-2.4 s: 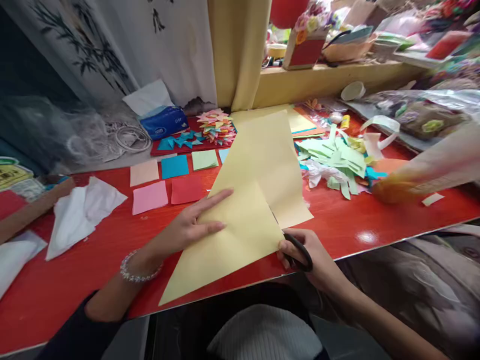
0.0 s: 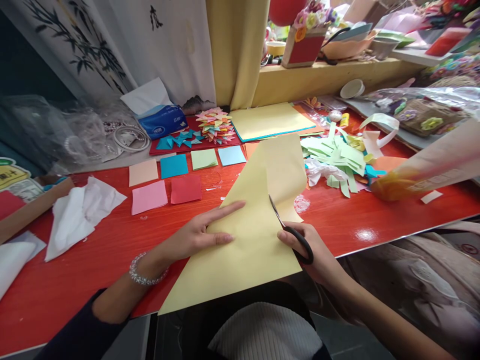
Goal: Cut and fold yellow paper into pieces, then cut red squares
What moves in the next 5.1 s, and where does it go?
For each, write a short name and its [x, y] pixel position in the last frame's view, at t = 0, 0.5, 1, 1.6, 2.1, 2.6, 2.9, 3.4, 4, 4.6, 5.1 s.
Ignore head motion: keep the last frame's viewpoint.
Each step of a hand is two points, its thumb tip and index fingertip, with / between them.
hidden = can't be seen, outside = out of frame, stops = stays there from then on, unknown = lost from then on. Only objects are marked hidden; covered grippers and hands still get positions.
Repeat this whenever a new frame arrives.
black-handled scissors: [287, 231] [288, 230] [289, 229] [288, 227] [289, 223] [287, 221] [288, 224] [275, 234] [274, 237] [272, 237] [269, 239]
large creased yellow paper sheet: [244, 250] [244, 250] [245, 252] [246, 253] [247, 256] [247, 256] [247, 253] [242, 263] [237, 266] [238, 269] [238, 280]
narrow yellow paper strip: [285, 175] [285, 174] [287, 175] [285, 176] [287, 177] [286, 178] [284, 177] [268, 194] [267, 201] [266, 202] [266, 207]
left hand: [235, 237]/[241, 202] [236, 238]/[243, 202] [237, 238]/[244, 204] [236, 240]/[245, 205] [239, 243]/[248, 208] [240, 243]/[249, 208] [238, 236]/[241, 190] [249, 209]/[249, 210] [250, 213]/[250, 216] [251, 217]/[250, 219] [250, 221]/[250, 225]
right hand: [274, 235]/[267, 240] [273, 234]/[270, 240] [274, 232]/[269, 237] [272, 232]/[267, 233] [273, 226]/[267, 231] [270, 224]/[269, 231] [269, 231]/[272, 237] [256, 244]/[255, 244] [255, 247]/[259, 249] [254, 246]/[257, 247] [252, 247]/[257, 251]

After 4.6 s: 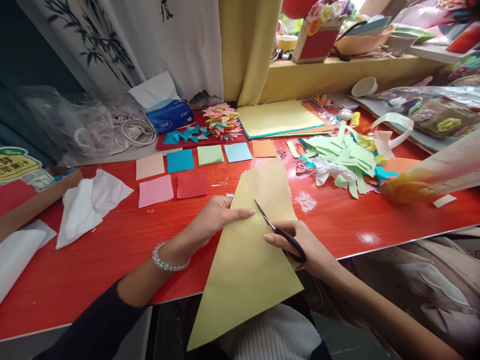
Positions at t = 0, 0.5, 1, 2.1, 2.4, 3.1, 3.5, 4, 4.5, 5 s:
black-handled scissors: [279, 234] [276, 236] [277, 235] [273, 231] [273, 231] [272, 227] [268, 219] [280, 204] [304, 192] [319, 187]
large creased yellow paper sheet: [245, 265] [244, 275] [247, 283] [253, 296] [257, 298] [255, 302] [243, 293] [224, 234] [253, 237] [279, 249]
narrow yellow paper strip: [275, 199] [275, 204] [277, 210] [279, 218] [281, 220] [286, 238] [285, 240] [288, 225] stops
left hand: [259, 214]/[256, 216] [257, 218]/[256, 222] [260, 225]/[258, 228] [264, 229]/[265, 230] [262, 232]/[265, 235] [266, 237]/[268, 238] [260, 228]/[261, 232] [217, 178]/[217, 180] [207, 169]/[205, 162] [220, 193]/[226, 179]
right hand: [261, 243]/[264, 244] [259, 244]/[263, 248] [260, 243]/[267, 249] [258, 240]/[274, 244] [257, 241]/[276, 243] [257, 236]/[275, 241] [256, 224]/[269, 235] [269, 220]/[268, 202] [282, 208]/[290, 189] [301, 201]/[304, 184]

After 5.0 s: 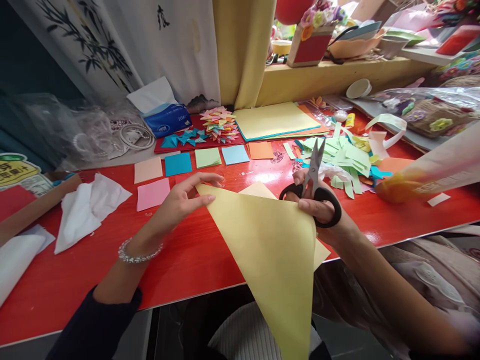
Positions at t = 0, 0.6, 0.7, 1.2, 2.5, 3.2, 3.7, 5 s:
black-handled scissors: [311, 188] [297, 194] [300, 192] [297, 195] [303, 187] stops
large creased yellow paper sheet: [274, 250] [238, 201] [216, 177] [171, 203] [177, 252] [202, 186] [249, 138] [254, 183]
left hand: [216, 196]/[222, 182] [191, 175]/[190, 167] [167, 160]/[161, 150] [103, 169]/[111, 179] [139, 187]/[130, 196] [107, 177]/[99, 193] unknown
right hand: [294, 202]/[297, 185] [290, 202]/[293, 181] [297, 200]/[297, 181] [309, 199]/[301, 183] [250, 244]/[230, 232] [252, 188]/[232, 215] [282, 163]/[266, 168] [279, 188]/[290, 207]

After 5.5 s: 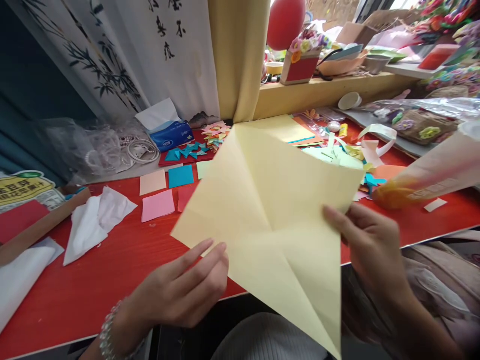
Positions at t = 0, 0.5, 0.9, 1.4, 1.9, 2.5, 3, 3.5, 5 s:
large creased yellow paper sheet: [274, 225] [270, 246] [266, 247] [254, 247] [246, 232] [242, 229] [241, 231] [249, 227] [251, 241]
left hand: [218, 279]/[230, 274] [233, 281]/[248, 273] [251, 297]/[252, 285] [234, 251]/[245, 239] [218, 233]/[214, 214] [249, 214]/[244, 204] [263, 212]/[256, 204] [246, 183]/[243, 174] [223, 191]/[223, 194]
right hand: [320, 210]/[321, 219] [318, 282]/[317, 236] [319, 299]/[292, 277] [315, 263]/[301, 266] [284, 216]/[285, 219] [275, 210]/[274, 192] [271, 210]/[271, 192] [284, 169]/[273, 168] [249, 183]/[248, 189]

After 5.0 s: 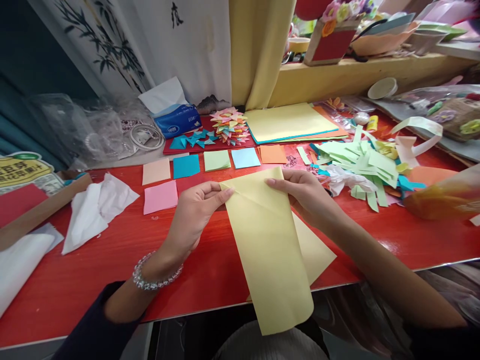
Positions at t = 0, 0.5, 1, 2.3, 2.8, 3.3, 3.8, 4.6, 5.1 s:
large creased yellow paper sheet: [267, 250] [268, 253] [268, 253] [268, 254] [270, 258] [267, 289] [262, 289] [212, 226] [196, 184]
left hand: [236, 188]/[235, 191] [234, 185]/[233, 194] [230, 185]/[232, 193] [230, 186]/[232, 191] [230, 184]/[232, 192] [235, 200]/[235, 203] [243, 206]/[240, 218] [178, 161]/[179, 168] [119, 138]/[124, 136]
right hand: [268, 180]/[265, 187] [268, 178]/[265, 187] [270, 178]/[265, 187] [270, 179]/[266, 188] [278, 169]/[271, 184] [245, 203]/[251, 218] [235, 218]/[257, 228] [243, 218]/[250, 234] [277, 173]/[285, 207]

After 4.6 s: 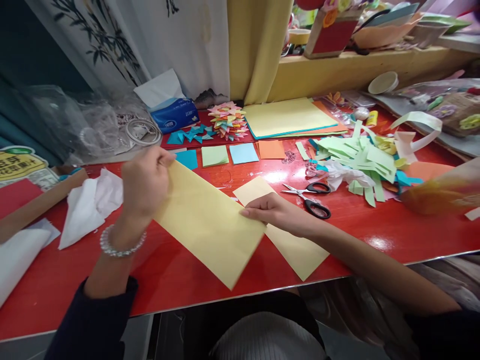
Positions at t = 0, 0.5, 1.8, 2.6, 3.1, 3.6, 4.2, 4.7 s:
large creased yellow paper sheet: [209, 220] [192, 178] [258, 178] [254, 183] [304, 163] [257, 212] [257, 211] [277, 217]
narrow yellow paper strip: [285, 235] [285, 235] [285, 235] [285, 235] [285, 235] [236, 225] [128, 201] [245, 219]
left hand: [174, 155]/[175, 162] [112, 130]/[117, 128] [250, 206]/[250, 201] [248, 202]/[250, 203] [251, 204]/[236, 182] [236, 184]/[237, 179] [183, 167]/[199, 163] [225, 180]/[220, 183]
right hand: [240, 212]/[247, 228] [273, 166]/[282, 201] [272, 165]/[263, 163] [270, 167]/[261, 167] [291, 151]/[288, 157] [257, 185]/[249, 186] [256, 187]/[249, 182] [257, 187]/[249, 180]

